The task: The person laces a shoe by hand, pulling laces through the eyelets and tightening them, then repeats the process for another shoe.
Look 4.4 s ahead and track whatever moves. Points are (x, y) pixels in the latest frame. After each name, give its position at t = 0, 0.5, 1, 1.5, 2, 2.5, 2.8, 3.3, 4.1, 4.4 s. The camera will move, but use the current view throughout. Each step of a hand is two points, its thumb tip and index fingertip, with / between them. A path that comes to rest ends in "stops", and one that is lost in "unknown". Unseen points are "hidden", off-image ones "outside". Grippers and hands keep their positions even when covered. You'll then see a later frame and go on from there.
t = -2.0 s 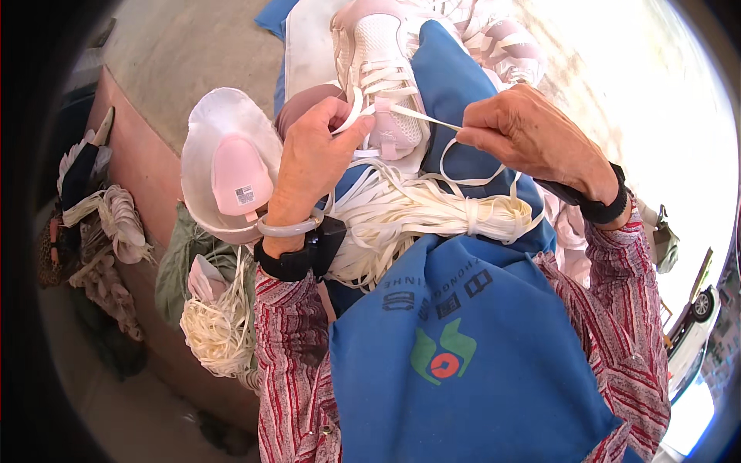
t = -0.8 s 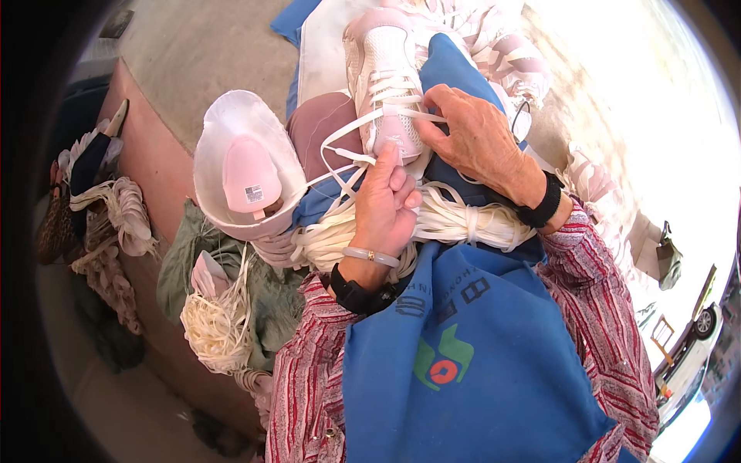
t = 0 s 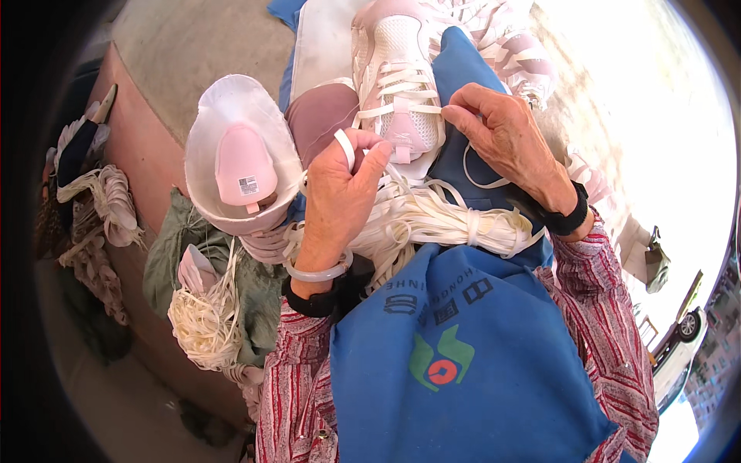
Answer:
white flat shoelace: (402, 106) (399, 104) (398, 103) (400, 99) (408, 99) (407, 97) (411, 96) (403, 100) (394, 99) (394, 92)
left hand: (386, 145)/(385, 152) (380, 121)/(363, 112) (360, 107)/(358, 91) (366, 109)/(369, 98) (382, 112)/(378, 103) (381, 114)/(375, 108) (384, 113)/(377, 107) (379, 97)/(369, 108) (384, 152)/(395, 154) (389, 146)/(407, 149)
right hand: (449, 116)/(457, 113) (420, 129)/(435, 111) (424, 114)/(437, 101) (429, 111)/(435, 106) (453, 120)/(449, 110) (434, 114)/(441, 111) (430, 105)/(439, 123) (467, 130)/(452, 113) (424, 119)/(435, 112) (435, 131)/(426, 96)

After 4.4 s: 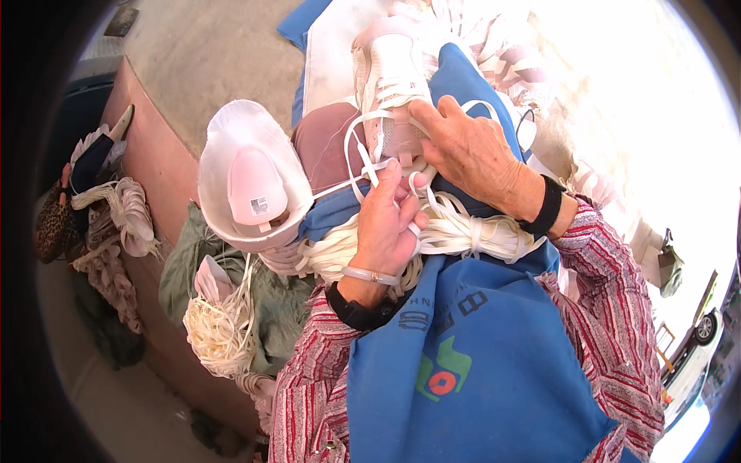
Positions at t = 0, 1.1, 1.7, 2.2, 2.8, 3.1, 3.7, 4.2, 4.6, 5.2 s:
pink and white sneaker upper: (394, 86) (398, 93) (398, 96) (384, 80) (391, 90) (393, 93) (400, 96) (399, 98) (396, 101) (397, 92)
white flat shoelace: (391, 111) (400, 117) (391, 123) (359, 124) (371, 98) (390, 109) (402, 116) (399, 118) (395, 120) (399, 113)
left hand: (389, 161)/(406, 163) (407, 158)/(407, 147) (382, 191)/(397, 185) (161, 200)/(206, 190) (381, 125)/(379, 116) (382, 129)/(374, 126) (391, 133)/(391, 128) (392, 148)/(390, 136) (315, 122)/(337, 136) (128, 218)/(137, 197)
right hand: (431, 146)/(420, 113) (447, 124)/(427, 109) (440, 140)/(434, 131) (395, 133)/(396, 123) (395, 102)/(397, 98) (421, 122)/(430, 114) (440, 131)/(438, 121) (444, 131)/(451, 128) (454, 128)/(452, 123) (504, 120)/(498, 111)

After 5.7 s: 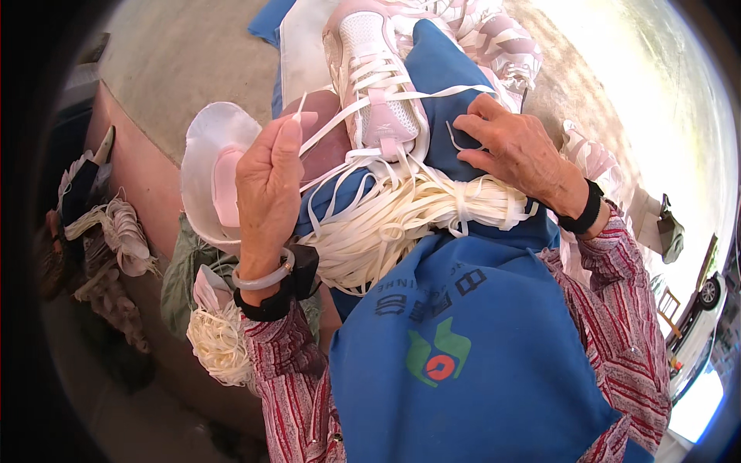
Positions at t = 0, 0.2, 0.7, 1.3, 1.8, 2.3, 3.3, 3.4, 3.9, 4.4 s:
pink and white sneaker upper: (374, 76) (374, 76) (374, 76) (374, 76) (371, 83) (374, 80) (368, 70) (369, 68) (355, 83) (370, 79)
white flat shoelace: (377, 97) (381, 97) (379, 100) (374, 102) (374, 105) (378, 102) (372, 85) (373, 83) (372, 115) (390, 127)
left hand: (289, 127)/(307, 120) (328, 129)/(337, 130) (331, 132)/(332, 126) (333, 119)/(338, 111) (334, 110)/(341, 104) (346, 110)/(340, 112) (346, 126)/(356, 107) (352, 119)/(359, 104) (405, 238)/(411, 236) (404, 174)/(394, 160)
right hand: (471, 148)/(469, 132) (466, 137)/(466, 129) (452, 84)/(447, 70) (446, 107)/(442, 103) (432, 99)/(433, 97) (418, 109)/(428, 99) (426, 115)/(409, 99) (422, 111)/(409, 100) (439, 240)/(438, 242) (438, 129)/(429, 141)

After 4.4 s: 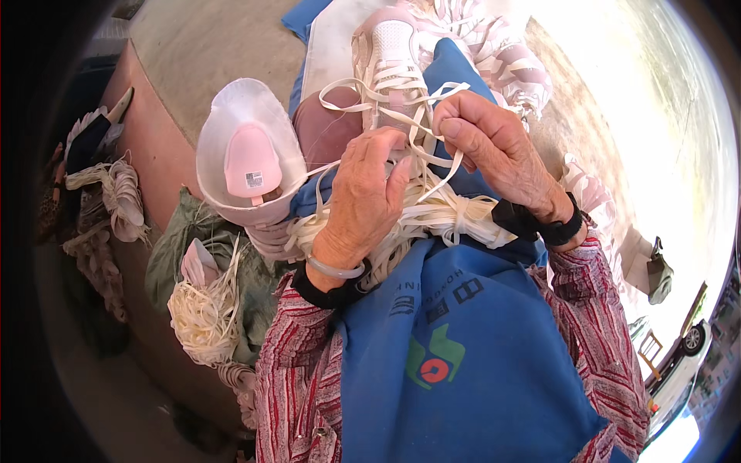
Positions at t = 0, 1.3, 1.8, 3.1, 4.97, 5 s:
white flat shoelace: (408, 116) (400, 108) (395, 110) (394, 115) (448, 126) (438, 131)
left hand: (411, 167)/(404, 152) (387, 171)/(381, 158) (391, 178)/(379, 174) (383, 171)/(371, 154) (366, 125)/(368, 130) (365, 118)/(364, 120)
right hand: (448, 121)/(439, 134) (412, 174)/(431, 153) (416, 160)/(413, 149) (420, 164)/(392, 151) (705, 251)/(674, 209) (648, 192)/(610, 165)

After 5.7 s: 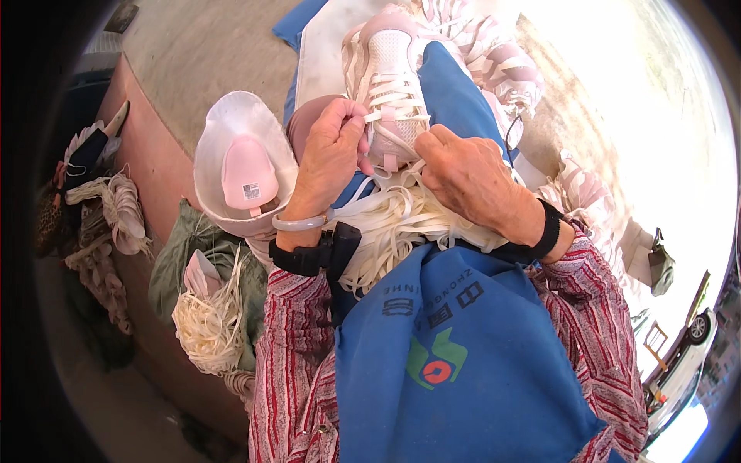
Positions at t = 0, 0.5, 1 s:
left hand: (361, 117)/(369, 120) (358, 138)/(361, 148) (374, 155)/(388, 163)
right hand: (427, 170)/(428, 159) (435, 126)/(429, 110) (422, 120)/(424, 109)

